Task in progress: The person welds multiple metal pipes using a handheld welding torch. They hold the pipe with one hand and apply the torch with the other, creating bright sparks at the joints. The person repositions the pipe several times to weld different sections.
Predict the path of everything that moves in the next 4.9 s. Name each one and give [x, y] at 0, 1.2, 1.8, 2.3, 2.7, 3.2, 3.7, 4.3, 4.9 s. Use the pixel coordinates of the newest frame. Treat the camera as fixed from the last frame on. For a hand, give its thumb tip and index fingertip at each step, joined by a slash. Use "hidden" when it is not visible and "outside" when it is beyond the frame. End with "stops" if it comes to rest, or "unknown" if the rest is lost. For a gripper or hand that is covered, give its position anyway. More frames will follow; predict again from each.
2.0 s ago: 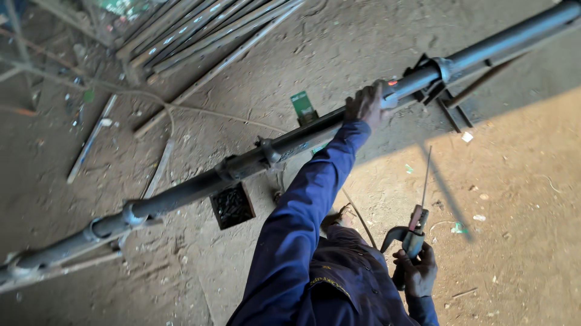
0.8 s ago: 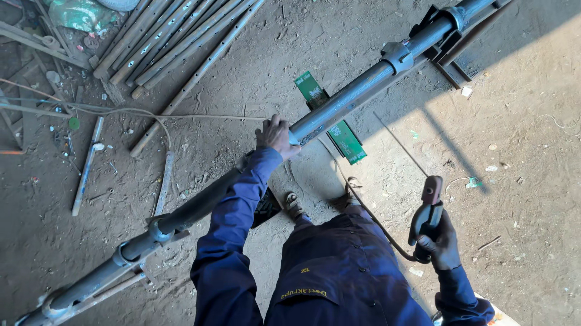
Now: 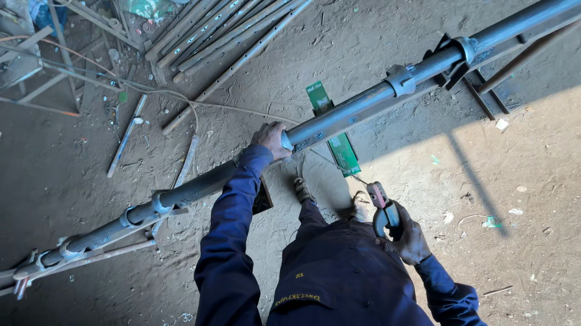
welding electrode holder with pink head: [385, 212] [369, 208] [368, 207] [368, 208] [366, 206] [365, 206] [365, 206] [397, 210] [403, 178]
right hand: [376, 241]/[392, 202] [362, 236]/[378, 198] [361, 235]/[376, 197] [359, 236]/[375, 196] [358, 235]/[373, 196] [357, 235]/[373, 195] [357, 234]/[373, 194] [387, 239]/[402, 200] [389, 216]/[408, 163]

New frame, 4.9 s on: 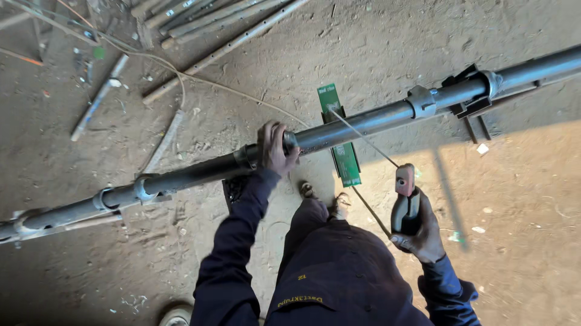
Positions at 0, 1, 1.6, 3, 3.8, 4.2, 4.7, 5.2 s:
welding electrode holder with pink head: [405, 201] [429, 61] [397, 78] [390, 86] stops
left hand: [297, 148]/[283, 126] [376, 205]/[368, 195] [387, 199]/[377, 208] [387, 208]/[376, 202] [387, 202]/[377, 202] [389, 198]/[376, 199] [388, 201]/[378, 208] [386, 202]/[376, 210]
right hand: [387, 236]/[412, 187] [445, 89]/[419, 57] [407, 89]/[383, 71] [401, 94]/[379, 83] [404, 104]/[375, 80] [406, 104]/[379, 85] [413, 104]/[383, 73] [412, 107]/[381, 76]

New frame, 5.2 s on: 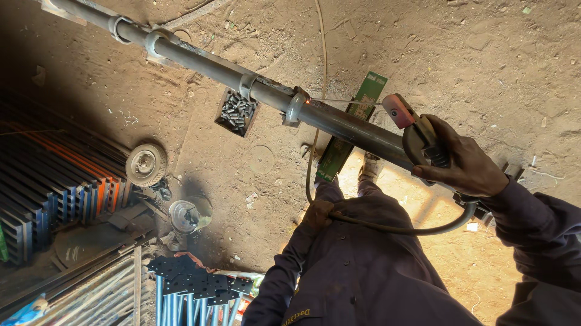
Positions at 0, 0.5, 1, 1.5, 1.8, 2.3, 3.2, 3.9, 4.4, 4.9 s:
welding electrode holder with pink head: [418, 138] [409, 142] [408, 141] [407, 140] [407, 139] [407, 140] [427, 138] [391, 141] [403, 127] [409, 124]
left hand: [341, 212]/[330, 211] [344, 211]/[332, 211] [346, 215]/[333, 213] [343, 210]/[335, 211] [345, 215]/[337, 212] [342, 218]/[338, 211] [347, 210]/[341, 206] [331, 203]/[325, 198] [265, 129]/[252, 113] [266, 102]/[267, 77]
right hand: [415, 173]/[423, 118] [409, 179]/[414, 122] [408, 176]/[412, 119] [406, 176]/[412, 120] [406, 175]/[412, 118] [408, 175]/[413, 119] [418, 184]/[431, 117] [371, 176]/[397, 122] [372, 147]/[424, 114] [371, 142]/[431, 114]

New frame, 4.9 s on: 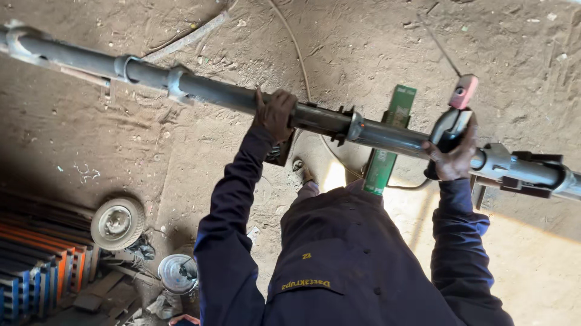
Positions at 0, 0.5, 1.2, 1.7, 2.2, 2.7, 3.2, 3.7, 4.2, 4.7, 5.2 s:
small metal pin: hidden hidden hidden hidden hidden hidden hidden hidden [292, 120] [306, 106] [303, 105]
left hand: [293, 124]/[294, 100] [265, 146]/[262, 143] [272, 159]/[269, 154] [270, 155]/[268, 152] [267, 155]/[263, 153] [276, 152]/[277, 147] [281, 142]/[284, 134] [278, 145]/[278, 141] [294, 125]/[285, 121] [306, 111]/[295, 103] [298, 107]/[296, 104]
right hand: [419, 145]/[468, 112] [423, 144]/[472, 115] [421, 146]/[475, 119] [418, 143]/[468, 119] [418, 146]/[468, 120] [416, 147]/[468, 120] [417, 147]/[466, 122] [415, 147]/[464, 121] [412, 146]/[459, 119] stops

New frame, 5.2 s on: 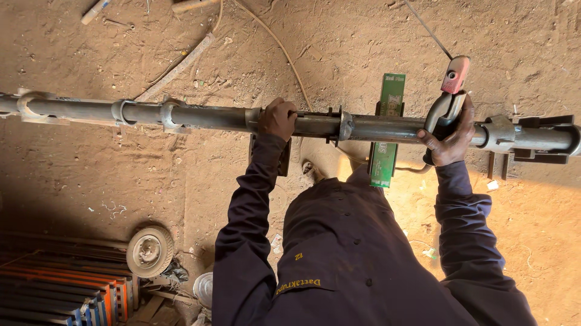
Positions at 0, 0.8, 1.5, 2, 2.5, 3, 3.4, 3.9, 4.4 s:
welding electrode holder with pink head: [446, 106] [442, 105] [418, 132] [390, 146] [389, 146] [388, 145] [389, 143] [386, 143] [383, 143]
left hand: [296, 114]/[293, 112] [282, 125]/[280, 122] [336, 216]/[327, 217] [334, 202]/[325, 202] stops
right hand: [415, 133]/[460, 96] [415, 133]/[459, 90] [419, 166]/[423, 106] [395, 179]/[395, 120] [394, 180]/[392, 124] [394, 180]/[391, 124] [394, 176]/[397, 118] [392, 176]/[391, 116] [390, 176]/[388, 116]

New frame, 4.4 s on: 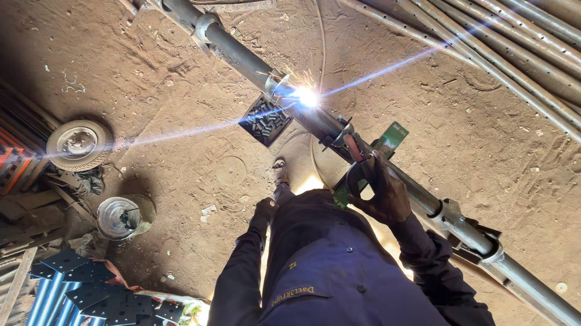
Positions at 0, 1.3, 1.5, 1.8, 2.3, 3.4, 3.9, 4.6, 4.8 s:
right hand: [349, 198]/[379, 149] [349, 198]/[379, 149] [347, 197]/[379, 149] [348, 198]/[379, 149] [348, 198]/[370, 155] [347, 196]/[374, 149] [345, 195]/[375, 146] [345, 195]/[368, 148] [345, 196]/[365, 150]

